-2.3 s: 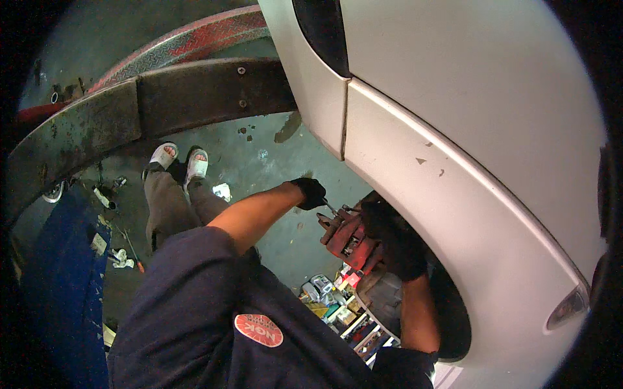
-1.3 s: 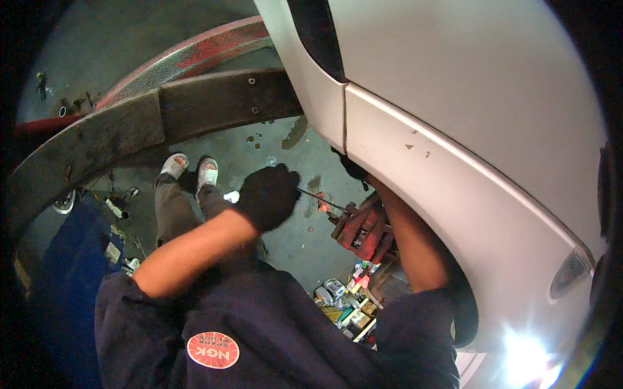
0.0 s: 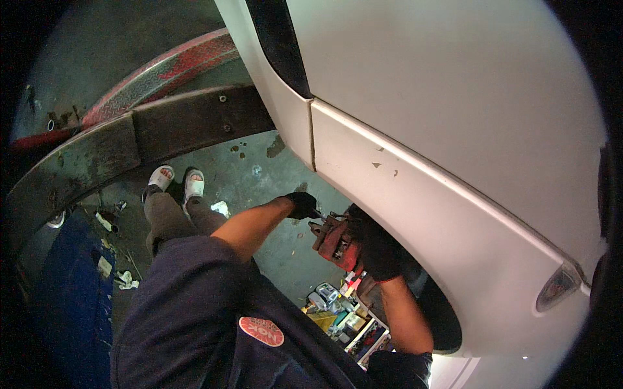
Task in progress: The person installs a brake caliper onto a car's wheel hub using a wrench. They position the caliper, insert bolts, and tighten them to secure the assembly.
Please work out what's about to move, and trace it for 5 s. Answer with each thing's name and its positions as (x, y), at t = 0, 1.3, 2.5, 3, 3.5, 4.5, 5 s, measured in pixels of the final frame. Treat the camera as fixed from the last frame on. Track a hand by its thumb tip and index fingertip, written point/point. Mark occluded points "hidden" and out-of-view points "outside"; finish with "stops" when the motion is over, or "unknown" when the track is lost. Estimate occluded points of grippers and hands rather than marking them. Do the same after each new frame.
long steel wrench: (320, 215) (317, 214) (304, 207) (306, 208) (307, 210) (320, 216) (306, 222)
left hand: (316, 220)/(307, 211) (308, 214)/(302, 210) (287, 200)/(276, 192) (308, 233)/(295, 226) (297, 207)/(284, 199) (315, 215)/(307, 210) (289, 229)/(274, 220)
right hand: (355, 223)/(350, 216) (366, 229)/(364, 222) (329, 215)/(333, 201) (289, 166)/(289, 163) (368, 224)/(363, 215) (359, 230)/(354, 220) (278, 182)/(282, 179)

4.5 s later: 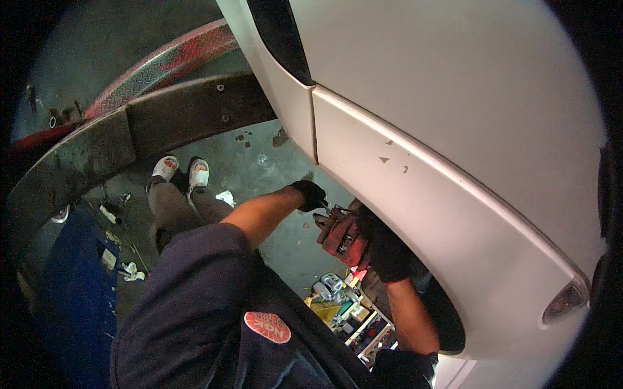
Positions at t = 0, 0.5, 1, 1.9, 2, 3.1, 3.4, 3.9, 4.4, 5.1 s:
long steel wrench: (325, 207) (309, 215) (306, 199) (296, 192) (304, 202) (321, 211) (321, 205) (307, 200) (314, 196) (314, 204)
left hand: (320, 206)/(312, 201) (292, 223)/(277, 213) (279, 192)/(278, 189) (279, 186)/(270, 181) (272, 196)/(264, 191) (323, 211)/(312, 207) (316, 207)/(308, 202) (291, 200)/(278, 193) (297, 191)/(286, 182) (299, 206)/(280, 196)
right hand: (365, 224)/(360, 213) (283, 172)/(287, 169) (356, 195)/(354, 188) (321, 199)/(325, 196) (286, 175)/(289, 172) (385, 224)/(379, 214) (377, 217)/(368, 206) (339, 189)/(346, 184) (328, 187)/(338, 194) (316, 186)/(328, 193)

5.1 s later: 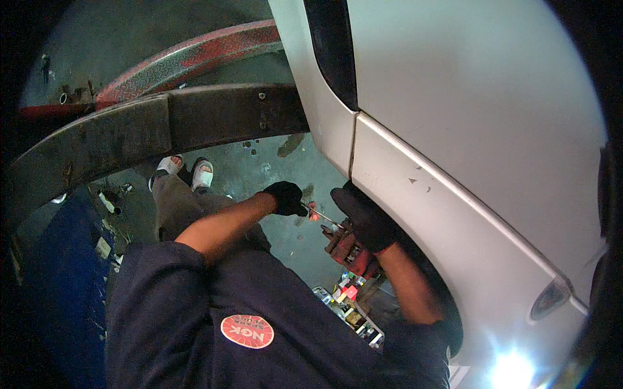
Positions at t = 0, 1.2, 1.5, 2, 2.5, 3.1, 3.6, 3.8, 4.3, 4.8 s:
long steel wrench: (320, 215) hidden hidden (257, 176) (230, 177) (187, 191) (190, 182) (210, 182) (297, 240) (293, 322)
left hand: (306, 216)/(288, 204) (303, 206)/(300, 203) (304, 206)/(299, 200) (229, 192)/(229, 183) (205, 204)/(208, 196) (186, 213)/(185, 206) (171, 211)/(175, 199) (193, 211)/(190, 202) (268, 254)/(278, 242) (310, 280)/(326, 268)
right hand: (334, 197)/(342, 204) (295, 182)/(301, 183) (279, 202)/(287, 196) (358, 271)/(361, 265) (409, 220)/(410, 219) (414, 201)/(416, 199) (413, 213)/(418, 209) (414, 212)/(419, 208) (360, 294)/(372, 280) (305, 316)/(304, 307)

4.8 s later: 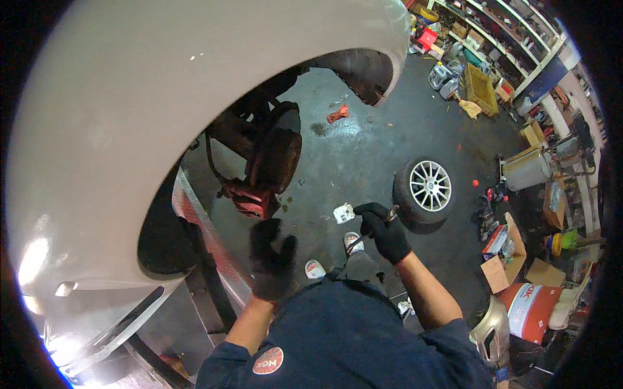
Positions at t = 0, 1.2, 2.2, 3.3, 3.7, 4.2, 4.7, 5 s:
long steel wrench: (373, 229) (306, 120) (309, 123) (315, 133) (313, 137) (309, 139) (316, 129) (316, 133)
second steel wrench: hidden (325, 123) (333, 138) (337, 154) (337, 160) (337, 165) hidden hidden
left hand: (293, 239)/(277, 224) (244, 185)/(236, 183) (241, 178)/(238, 184) (235, 182)/(224, 178) (222, 193)/(224, 179) (193, 204)/(210, 179) stops
right hand: (364, 215)/(355, 212) (281, 108)/(271, 108) (293, 118)/(275, 111) (292, 116)/(292, 122) (291, 123)/(293, 124) (285, 131)/(284, 126) (284, 128)/(288, 133) (286, 128)/(278, 118)

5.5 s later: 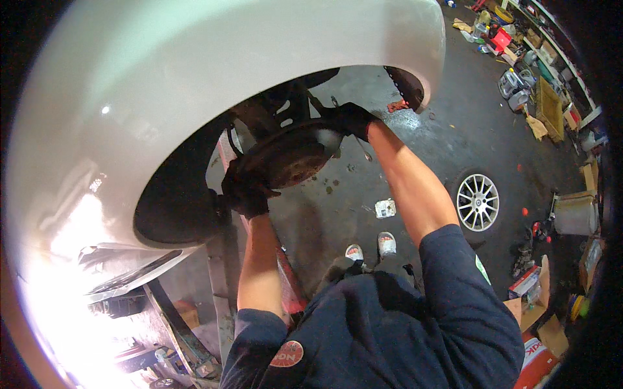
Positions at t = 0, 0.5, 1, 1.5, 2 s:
long steel wrench: (354, 134) (415, 186) (422, 248) (422, 301) (408, 326)
left hand: (231, 178)/(238, 161) (255, 171)/(247, 161) (237, 131)/(229, 117) (239, 132)/(230, 115) (240, 136)/(235, 116)
right hand: (317, 119)/(322, 125) (402, 182)/(405, 184) (406, 342)/(410, 341) (417, 285)/(416, 284) (412, 310)/(409, 312)

